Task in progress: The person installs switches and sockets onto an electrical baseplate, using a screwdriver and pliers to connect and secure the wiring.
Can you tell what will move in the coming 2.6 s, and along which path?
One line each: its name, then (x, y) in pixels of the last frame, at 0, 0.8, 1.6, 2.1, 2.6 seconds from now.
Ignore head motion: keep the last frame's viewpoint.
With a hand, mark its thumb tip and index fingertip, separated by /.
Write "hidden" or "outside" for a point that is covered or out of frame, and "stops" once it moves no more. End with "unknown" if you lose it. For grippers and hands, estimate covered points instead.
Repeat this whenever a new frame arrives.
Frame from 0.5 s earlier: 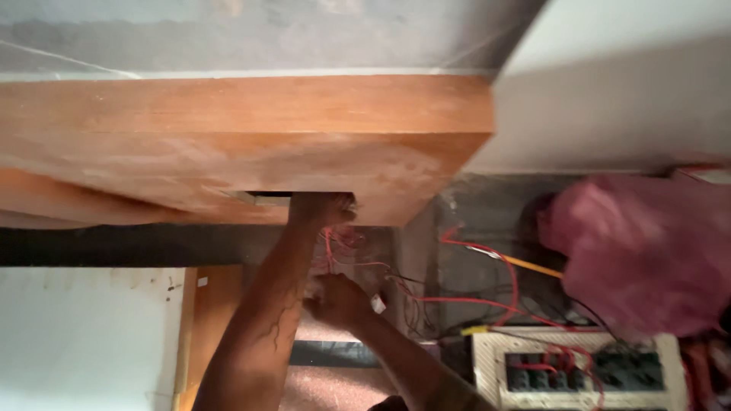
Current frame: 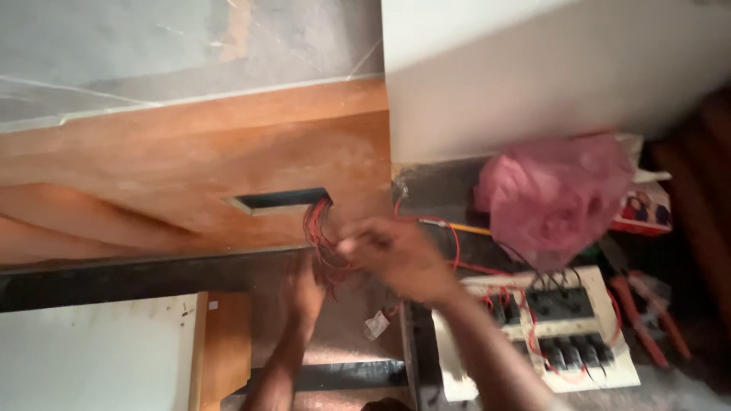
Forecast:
yellow-handled screwdriver: hidden (592, 351) (579, 366) (549, 375) (549, 375)
left hand: (318, 269)/(314, 250) (483, 325)/(495, 323) (543, 319)/(532, 316) (516, 316)/(502, 311) (521, 325)/(509, 318)
right hand: (349, 247)/(346, 241) outside/(700, 327) (532, 405)/(522, 389) (563, 327)/(565, 309) (546, 307)/(542, 303)

